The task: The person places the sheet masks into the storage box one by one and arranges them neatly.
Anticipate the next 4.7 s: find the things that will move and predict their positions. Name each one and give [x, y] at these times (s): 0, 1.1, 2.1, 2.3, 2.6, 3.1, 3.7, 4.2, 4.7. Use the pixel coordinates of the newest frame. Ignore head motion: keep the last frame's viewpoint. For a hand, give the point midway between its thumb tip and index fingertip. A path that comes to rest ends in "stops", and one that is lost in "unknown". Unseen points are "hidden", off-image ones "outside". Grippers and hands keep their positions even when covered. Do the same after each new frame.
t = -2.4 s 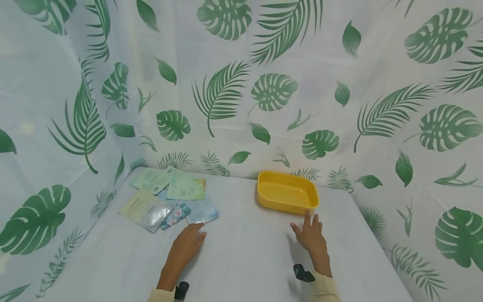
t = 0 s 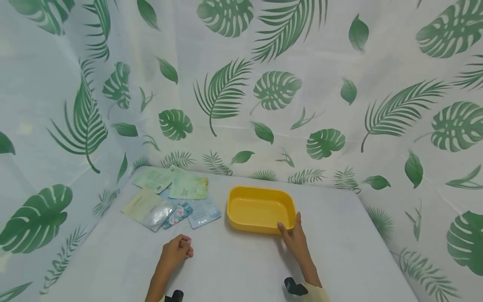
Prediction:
pale blue sheet mask packet: [203, 212] [203, 212] [202, 215] [202, 214] [202, 214] [208, 220] [204, 220] [199, 212] [209, 199]
left hand: [197, 241] [203, 229] [196, 224] [199, 222] [200, 223] [197, 223] [200, 223] [193, 214] [199, 199]

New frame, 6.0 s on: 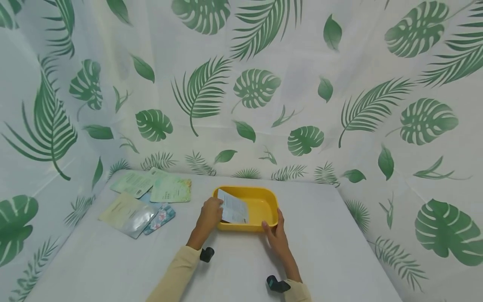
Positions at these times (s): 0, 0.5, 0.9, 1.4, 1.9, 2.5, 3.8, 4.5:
pale blue sheet mask packet: [233, 209] [245, 214] stops
left hand: [231, 206] [236, 218] [241, 221] [245, 227] [244, 231] [244, 232] [244, 228] [251, 222]

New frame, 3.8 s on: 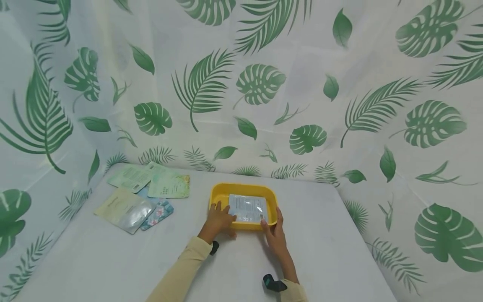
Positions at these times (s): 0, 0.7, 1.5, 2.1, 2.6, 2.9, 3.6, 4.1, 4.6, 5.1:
left hand: [243, 227] [250, 221] [235, 223] [236, 222] [236, 223] [236, 226] [233, 221] [223, 210] [188, 201] [168, 195]

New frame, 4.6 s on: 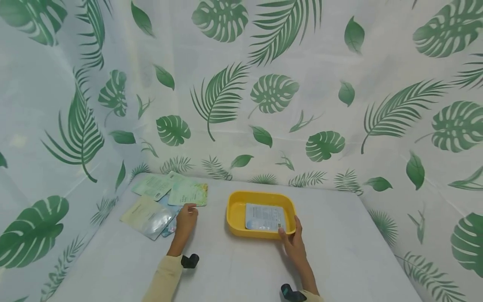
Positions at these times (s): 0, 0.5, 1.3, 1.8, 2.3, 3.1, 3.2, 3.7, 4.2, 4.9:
green sheet mask packet with yellow flowers: [188, 194] [188, 194] [194, 193] [193, 194] [197, 199] [200, 201] [200, 201] [200, 202] [199, 202] [194, 202]
left hand: [205, 207] [186, 202] [186, 203] [188, 206] [188, 205] [188, 207] [188, 206] [192, 204] [191, 206] [186, 205]

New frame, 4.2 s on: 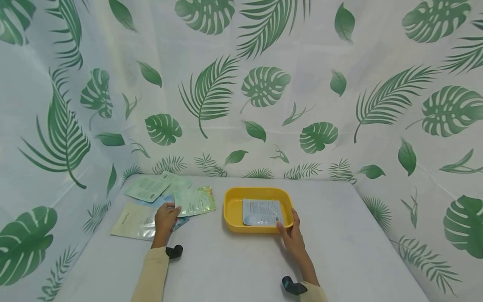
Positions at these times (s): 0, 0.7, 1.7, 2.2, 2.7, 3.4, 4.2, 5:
green sheet mask packet with yellow flowers: [195, 201] [190, 201] [189, 203] [187, 203] [187, 203] [190, 198] [233, 201] [246, 209]
left hand: [187, 206] [182, 205] [185, 206] [182, 208] [181, 207] [188, 201] [227, 198] [244, 206]

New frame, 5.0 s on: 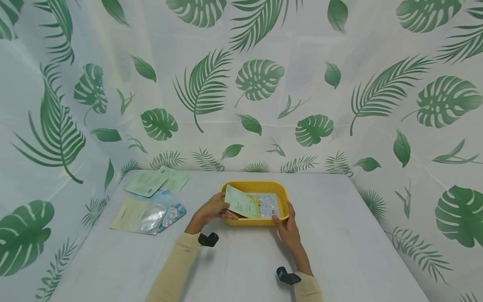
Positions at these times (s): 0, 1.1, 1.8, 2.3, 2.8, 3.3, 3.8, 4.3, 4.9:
green sheet mask packet with yellow flowers: [242, 203] [255, 206] [258, 207] stops
left hand: [240, 200] [247, 212] [248, 211] [251, 214] [252, 209] [246, 206] [249, 207] [250, 207] [250, 204]

